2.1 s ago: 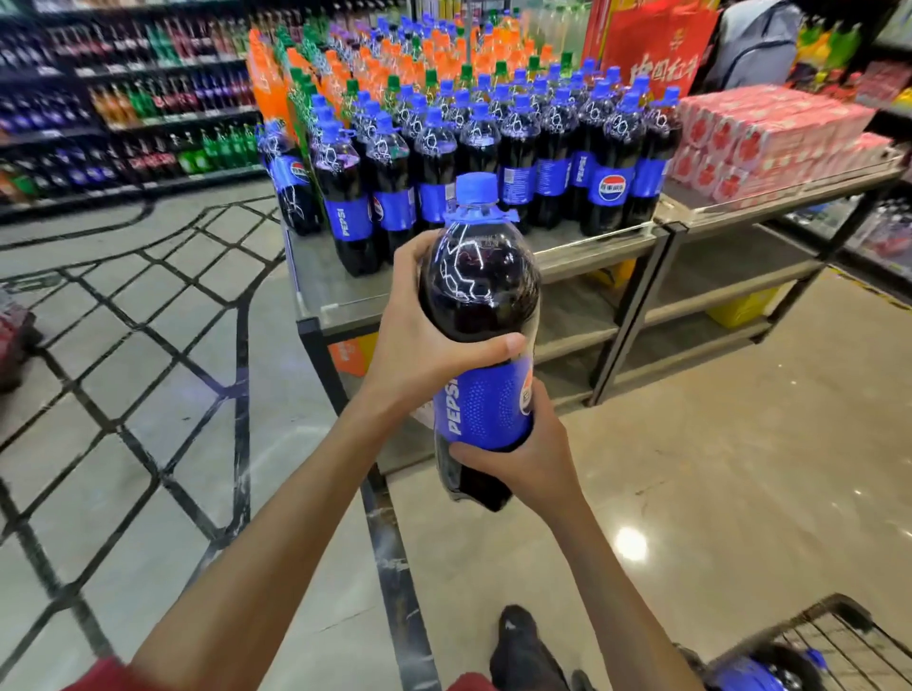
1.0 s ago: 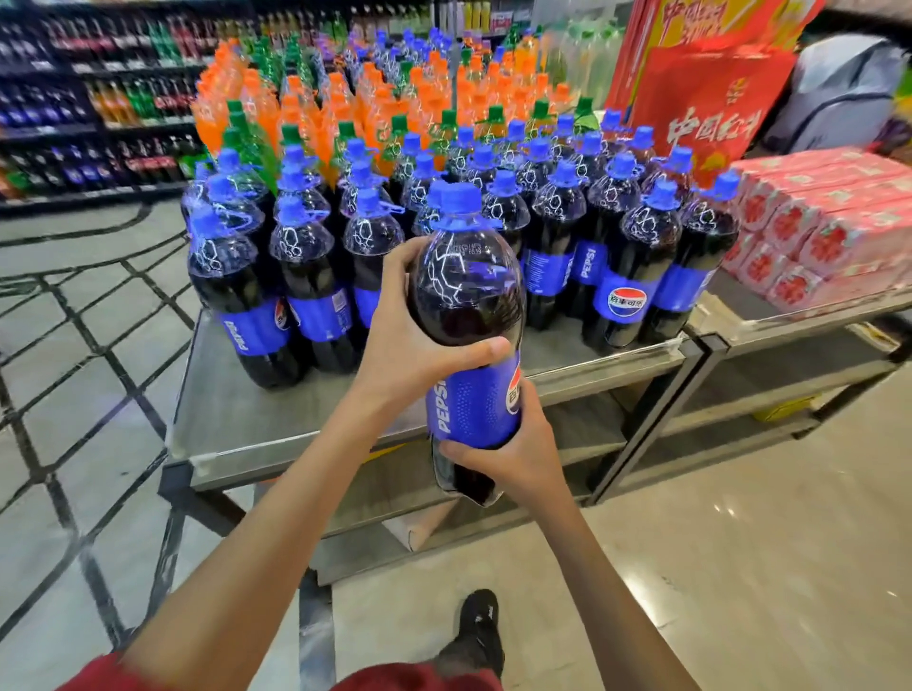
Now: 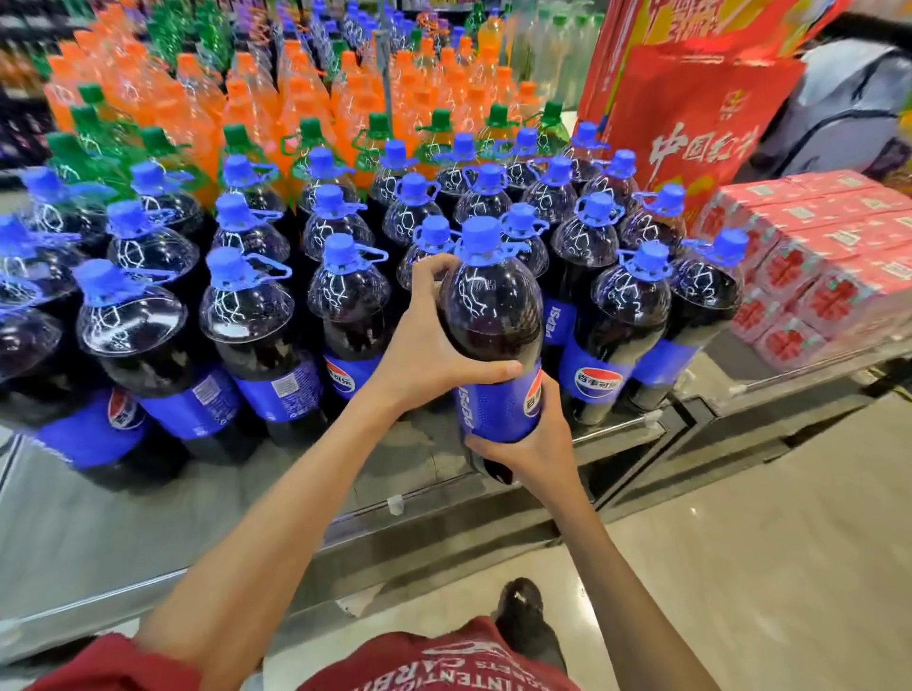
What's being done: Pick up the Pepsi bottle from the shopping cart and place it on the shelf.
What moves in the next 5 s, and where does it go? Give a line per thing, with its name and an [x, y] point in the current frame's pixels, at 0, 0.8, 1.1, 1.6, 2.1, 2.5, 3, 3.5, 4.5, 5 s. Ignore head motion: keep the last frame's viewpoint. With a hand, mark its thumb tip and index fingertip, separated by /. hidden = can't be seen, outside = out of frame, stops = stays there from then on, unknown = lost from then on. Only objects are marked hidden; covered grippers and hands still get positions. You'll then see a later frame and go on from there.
large Pepsi bottle: [494, 349] [508, 360] [512, 357] [534, 352] stops
left hand: [517, 367]/[463, 267] [525, 388]/[492, 289] [530, 385]/[500, 286] [552, 376]/[531, 284] [545, 377]/[526, 283] [546, 375]/[525, 287] [523, 363]/[506, 310] [524, 447]/[532, 397] outside outside
right hand: [466, 440]/[520, 372] [488, 421]/[539, 369] [488, 419]/[540, 378] [497, 414]/[552, 395] [499, 414]/[555, 394] [499, 414]/[555, 394] [527, 423]/[560, 398] [600, 521]/[629, 487] outside unknown

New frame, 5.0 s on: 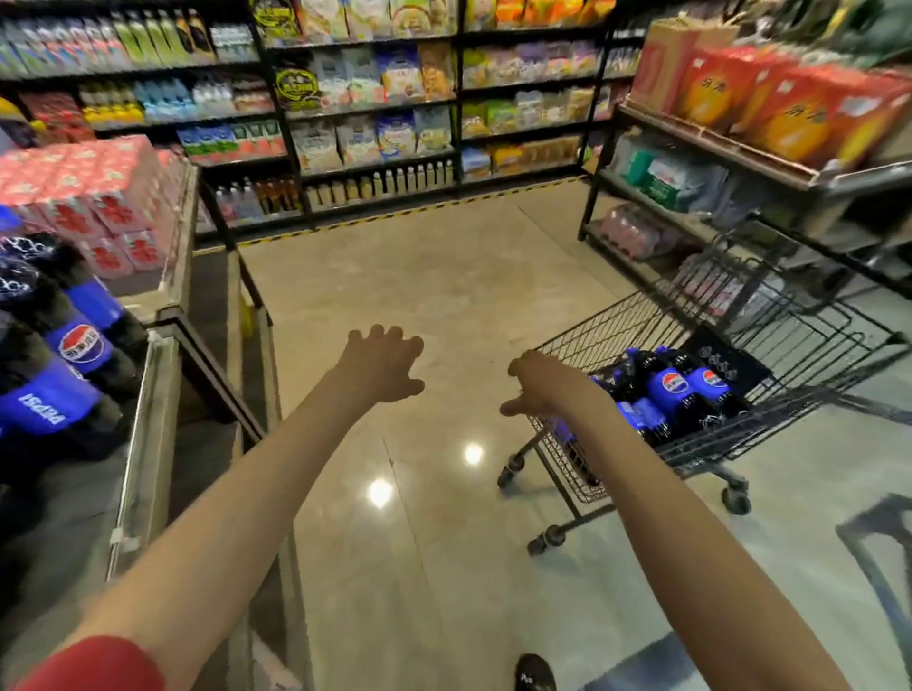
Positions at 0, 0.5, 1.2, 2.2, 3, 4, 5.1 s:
large Pepsi bottle: [667, 388] [667, 388] [667, 388] [667, 388] [672, 381] [662, 391] [713, 324]
left hand: [421, 382]/[412, 350] [620, 399]/[604, 364] [717, 392]/[698, 369] [711, 340]/[687, 331] [679, 354]/[642, 358] [666, 363]/[626, 363] [737, 303]/[688, 288]
right hand: [500, 409]/[515, 370] [698, 432]/[703, 401] [793, 420]/[789, 396] [742, 358]/[735, 350] [696, 390]/[693, 384] [677, 402]/[677, 395] [752, 359]/[732, 324]

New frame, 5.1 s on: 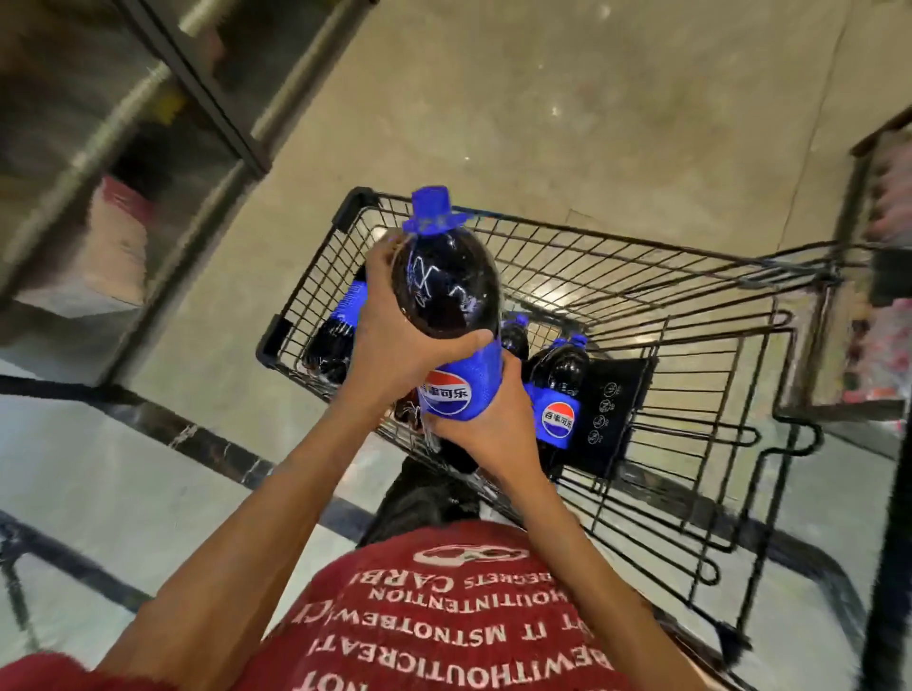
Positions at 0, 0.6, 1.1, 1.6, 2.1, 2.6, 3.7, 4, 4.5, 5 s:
large Pepsi bottle: [453, 335] [75, 240] outside outside outside outside outside outside outside outside
left hand: [480, 335]/[412, 239] [83, 247]/outside outside outside outside outside outside outside outside outside
right hand: [424, 419]/[474, 360] [154, 393]/[185, 280] outside outside outside outside outside outside outside outside

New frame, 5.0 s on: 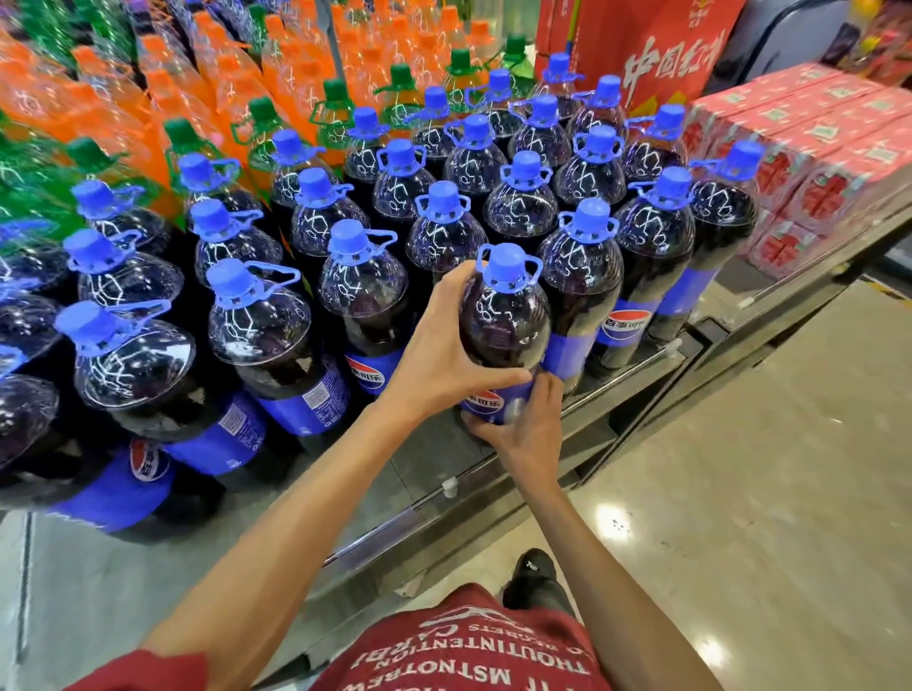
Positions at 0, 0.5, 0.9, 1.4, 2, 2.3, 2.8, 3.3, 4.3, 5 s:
left hand: [525, 377]/[481, 266] [505, 370]/[469, 262] [508, 370]/[471, 264] [498, 374]/[463, 282] [453, 462]/[457, 408] [483, 589]/[496, 518] outside outside unknown
right hand: [465, 418]/[521, 377] [463, 411]/[525, 371] [461, 411]/[530, 368] [474, 421]/[523, 371] [528, 502]/[555, 446] [587, 667]/[627, 596] outside unknown

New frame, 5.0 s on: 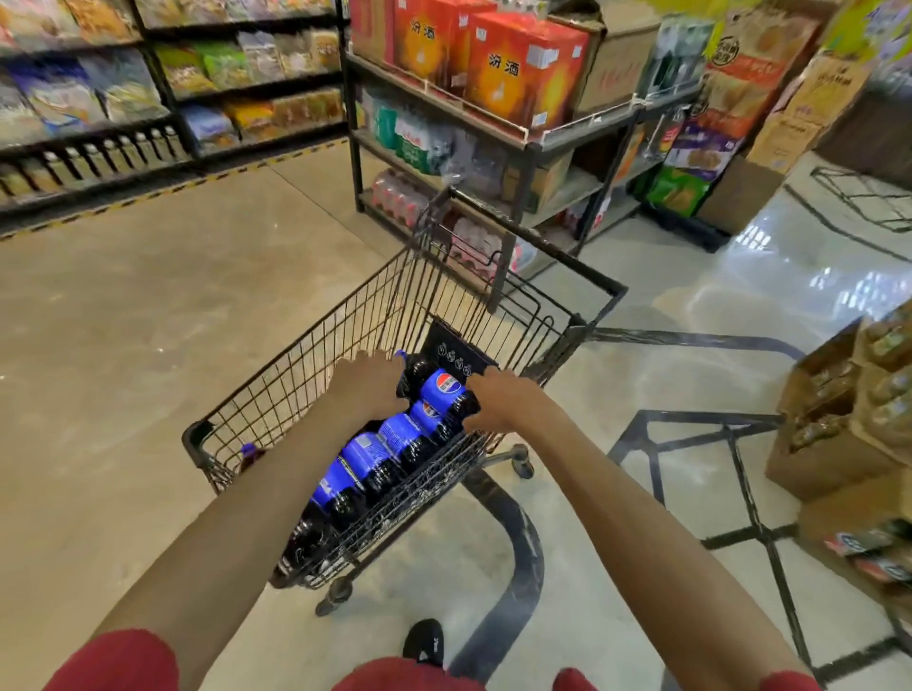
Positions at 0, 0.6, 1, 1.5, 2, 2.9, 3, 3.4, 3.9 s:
large Pepsi bottle: [442, 390] [442, 390] [442, 390] [442, 390] [439, 388] [428, 382] [424, 374] [404, 351] [354, 384]
left hand: [407, 402]/[395, 372] [431, 354]/[416, 338] [436, 355]/[411, 343] [429, 369]/[404, 377] [433, 355]/[400, 374] [421, 359]/[389, 366] [418, 350]/[383, 358] [399, 333]/[347, 344] [363, 338]/[279, 393]
right hand: [464, 421]/[472, 382] [468, 374]/[472, 354] [465, 377]/[462, 364] [458, 393]/[457, 379] [448, 409]/[459, 383] [441, 404]/[443, 383] [441, 399]/[440, 377] [442, 378]/[422, 356] [417, 419]/[357, 388]

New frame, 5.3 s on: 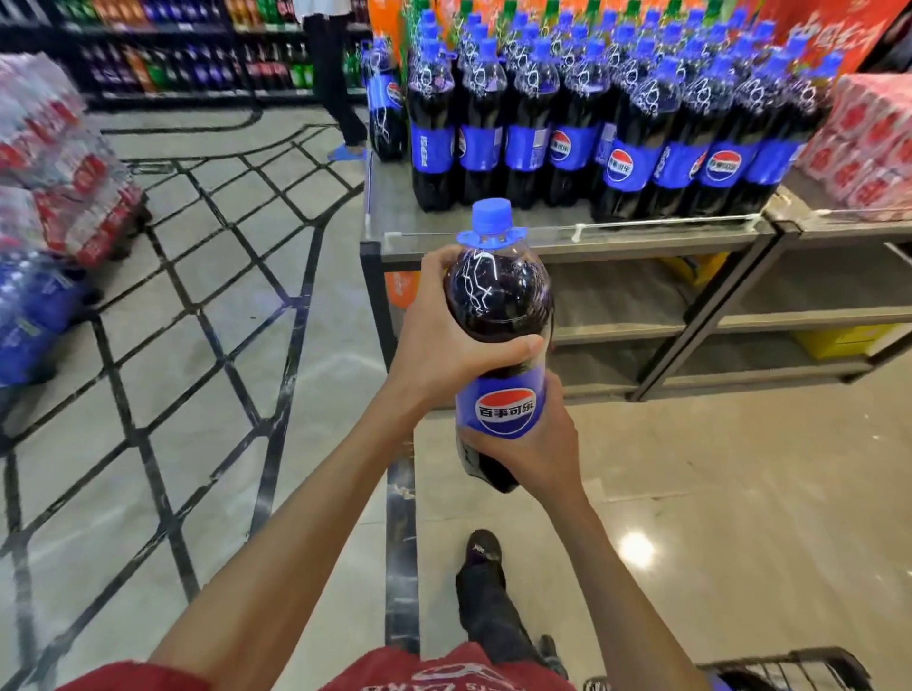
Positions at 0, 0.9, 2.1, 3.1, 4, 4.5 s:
large Pepsi bottle: [499, 349] [558, 138] [580, 110] [595, 120] [592, 111] [589, 119]
left hand: [527, 345]/[471, 261] [578, 140]/[547, 92] [586, 127]/[577, 75] [591, 139]/[593, 88] [593, 132]/[594, 81] [577, 127]/[580, 111]
right hand: [459, 428]/[519, 366] [523, 218]/[564, 188] [551, 175]/[596, 154] [555, 182]/[601, 180] [558, 180]/[600, 176] [587, 223]/[604, 222]

